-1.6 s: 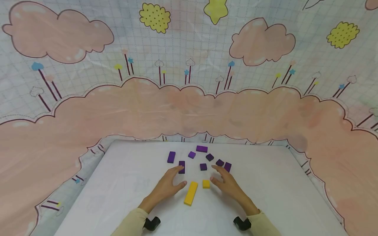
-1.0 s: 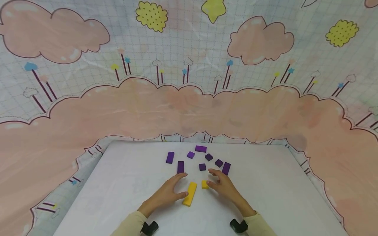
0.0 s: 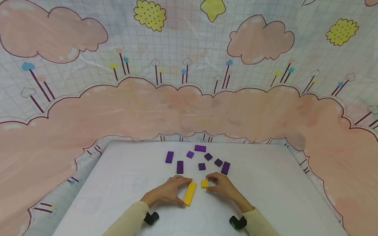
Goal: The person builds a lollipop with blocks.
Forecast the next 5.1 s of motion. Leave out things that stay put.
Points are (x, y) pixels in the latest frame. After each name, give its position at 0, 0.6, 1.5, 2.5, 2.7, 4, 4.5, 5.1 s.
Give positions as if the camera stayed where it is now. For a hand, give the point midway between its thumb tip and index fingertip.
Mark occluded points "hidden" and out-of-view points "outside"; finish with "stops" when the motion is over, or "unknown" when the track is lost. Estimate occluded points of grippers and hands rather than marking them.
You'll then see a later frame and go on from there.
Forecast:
long yellow block: (190, 193) (190, 194) (193, 194) (200, 199) stops
left hand: (185, 192) (186, 193) (190, 193) (196, 199) stops

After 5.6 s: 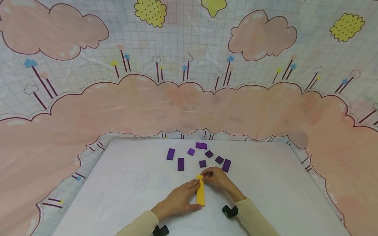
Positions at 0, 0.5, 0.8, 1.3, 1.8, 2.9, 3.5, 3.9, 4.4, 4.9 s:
right hand: (198, 177) (198, 177) (199, 175) (198, 171) (192, 166) (178, 162) (178, 163) (181, 163) (182, 162) (184, 161)

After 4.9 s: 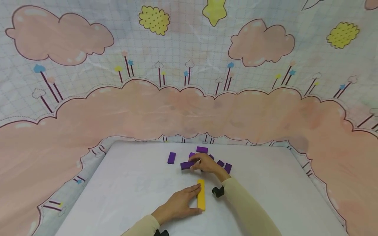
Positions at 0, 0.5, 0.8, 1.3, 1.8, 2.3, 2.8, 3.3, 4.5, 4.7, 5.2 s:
purple rectangular block: (188, 165) (191, 164) (195, 166) (199, 171) (201, 173) (201, 175) stops
right hand: (185, 165) (189, 164) (193, 167) (197, 171) (199, 174) (199, 175) (199, 176) (200, 176) (201, 174) (202, 172) (203, 167)

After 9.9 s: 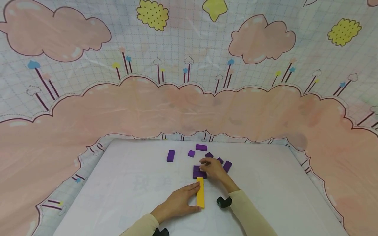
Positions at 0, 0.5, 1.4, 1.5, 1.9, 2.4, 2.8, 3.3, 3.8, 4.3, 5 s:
bright purple square block: (191, 153) (191, 153) (191, 153) (191, 153) (191, 154) (191, 153) (192, 152) (194, 152) (198, 155) (200, 159) (204, 164)
right hand: (196, 164) (195, 157) (189, 153) (189, 153) (189, 154) (189, 154) (189, 153) (191, 152) (195, 155) (198, 159) (202, 164)

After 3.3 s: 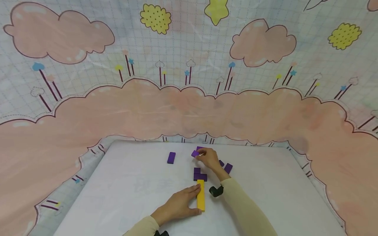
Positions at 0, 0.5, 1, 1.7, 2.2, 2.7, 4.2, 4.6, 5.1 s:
bright purple square block: (195, 154) (199, 157) (201, 161) (205, 166) (207, 168) stops
right hand: (193, 154) (196, 157) (199, 161) (203, 166) (204, 168) (203, 169) (202, 169) (204, 168) (209, 168)

